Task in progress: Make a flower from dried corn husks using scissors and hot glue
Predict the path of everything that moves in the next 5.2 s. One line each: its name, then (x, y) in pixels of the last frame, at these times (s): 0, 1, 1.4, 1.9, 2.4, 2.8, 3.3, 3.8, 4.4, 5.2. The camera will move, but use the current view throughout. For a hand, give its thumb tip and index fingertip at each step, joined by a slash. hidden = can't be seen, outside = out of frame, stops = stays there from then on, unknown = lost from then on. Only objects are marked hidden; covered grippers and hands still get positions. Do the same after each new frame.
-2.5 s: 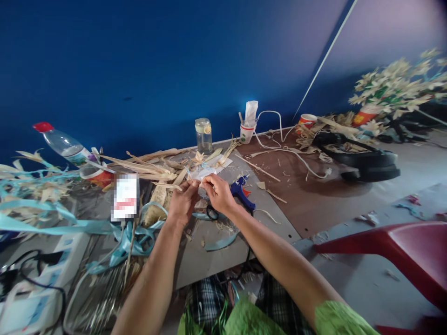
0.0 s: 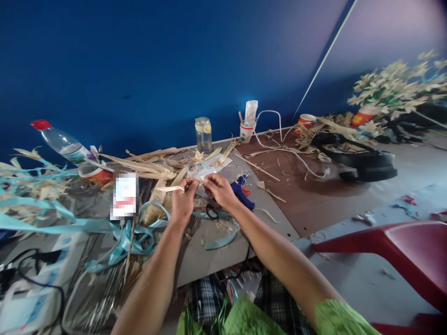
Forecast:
folded corn husk petal: (176, 188) (179, 189) (173, 188) (176, 189) (197, 177) (205, 179) (207, 176) (201, 173) (196, 171) (204, 175)
left hand: (199, 182)/(198, 183) (194, 179)/(192, 192) (193, 179)/(195, 183) (201, 183)/(198, 181) (206, 192)/(204, 190) (212, 196)/(214, 193) (207, 186)/(203, 186) (203, 183)/(200, 184) (203, 184)/(196, 183) (206, 184)/(202, 184)

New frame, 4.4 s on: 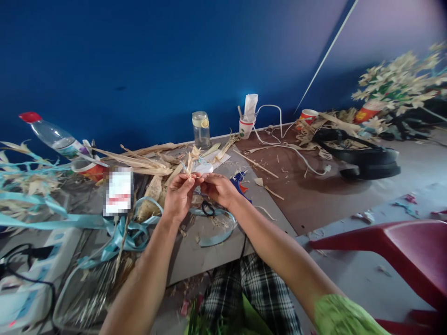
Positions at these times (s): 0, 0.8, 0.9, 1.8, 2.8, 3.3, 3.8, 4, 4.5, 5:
folded corn husk petal: (190, 167) (199, 172) (199, 171) (199, 175) (204, 173) stops
left hand: (197, 181)/(190, 180) (201, 181)/(197, 181) (201, 181)/(197, 181) (200, 184)/(198, 187) (205, 184)/(201, 184) (205, 184)/(203, 183) (204, 185)/(204, 184) (205, 184)/(207, 184) (205, 182)/(205, 185) (200, 181)/(200, 185)
right hand: (202, 178)/(203, 178) (205, 180)/(203, 184) (204, 180)/(203, 185) (205, 186)/(205, 189) (207, 175)/(208, 179) (208, 175)/(208, 179) (206, 177)/(207, 181) (208, 175)/(208, 179) (207, 176)/(207, 180) (208, 170)/(207, 179)

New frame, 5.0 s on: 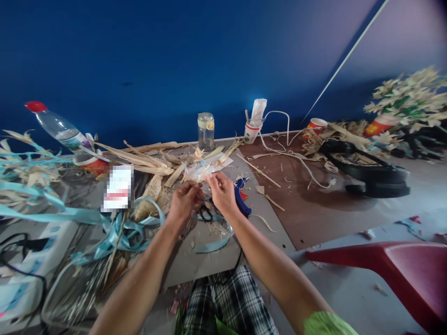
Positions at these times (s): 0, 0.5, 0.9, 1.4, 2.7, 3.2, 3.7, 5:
folded corn husk petal: (204, 176) (188, 171) (181, 170) (182, 170) (179, 171) (181, 174) (185, 175) (187, 172)
blue hot glue gun: (239, 194) (239, 194) (236, 195) (233, 196) (210, 195) (211, 198) (212, 194) (214, 192)
left hand: (201, 184)/(200, 188) (189, 179)/(189, 183) (184, 180)/(182, 186) (184, 179)/(183, 184) (181, 179)/(183, 188) (184, 182)/(185, 188) (187, 183)/(189, 191) (188, 183)/(190, 189)
right hand: (210, 175)/(208, 183) (208, 177)/(207, 176) (221, 192)/(220, 195) (233, 202)/(242, 196) (213, 196)/(209, 196) (211, 198)/(208, 202) (211, 196)/(209, 199) (212, 194)/(211, 200)

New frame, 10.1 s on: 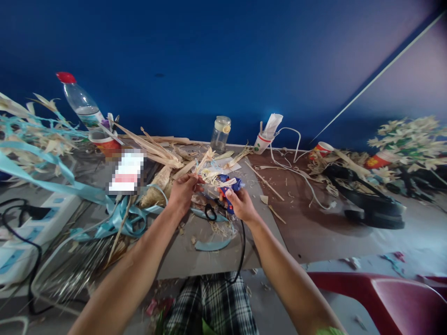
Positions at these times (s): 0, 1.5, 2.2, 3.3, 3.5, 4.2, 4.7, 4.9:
folded corn husk petal: (200, 166) (195, 163) (194, 162) (182, 157) (181, 157) (182, 156) (185, 157) (186, 157)
blue hot glue gun: (229, 187) (240, 194) stops
long corn husk strip: hidden (187, 167) (187, 167) (187, 167) (190, 165) (200, 155) (222, 159) (214, 159)
left hand: (201, 176)/(200, 179) (201, 178)/(197, 177) (199, 172)/(194, 177) (190, 167)/(184, 173) stops
right hand: (227, 191)/(222, 200) (238, 199)/(243, 194) (242, 185)/(233, 182) (197, 171)/(199, 168) (196, 170)/(199, 168) (213, 135)/(211, 143) (231, 151)/(223, 143) (223, 157)/(218, 161)

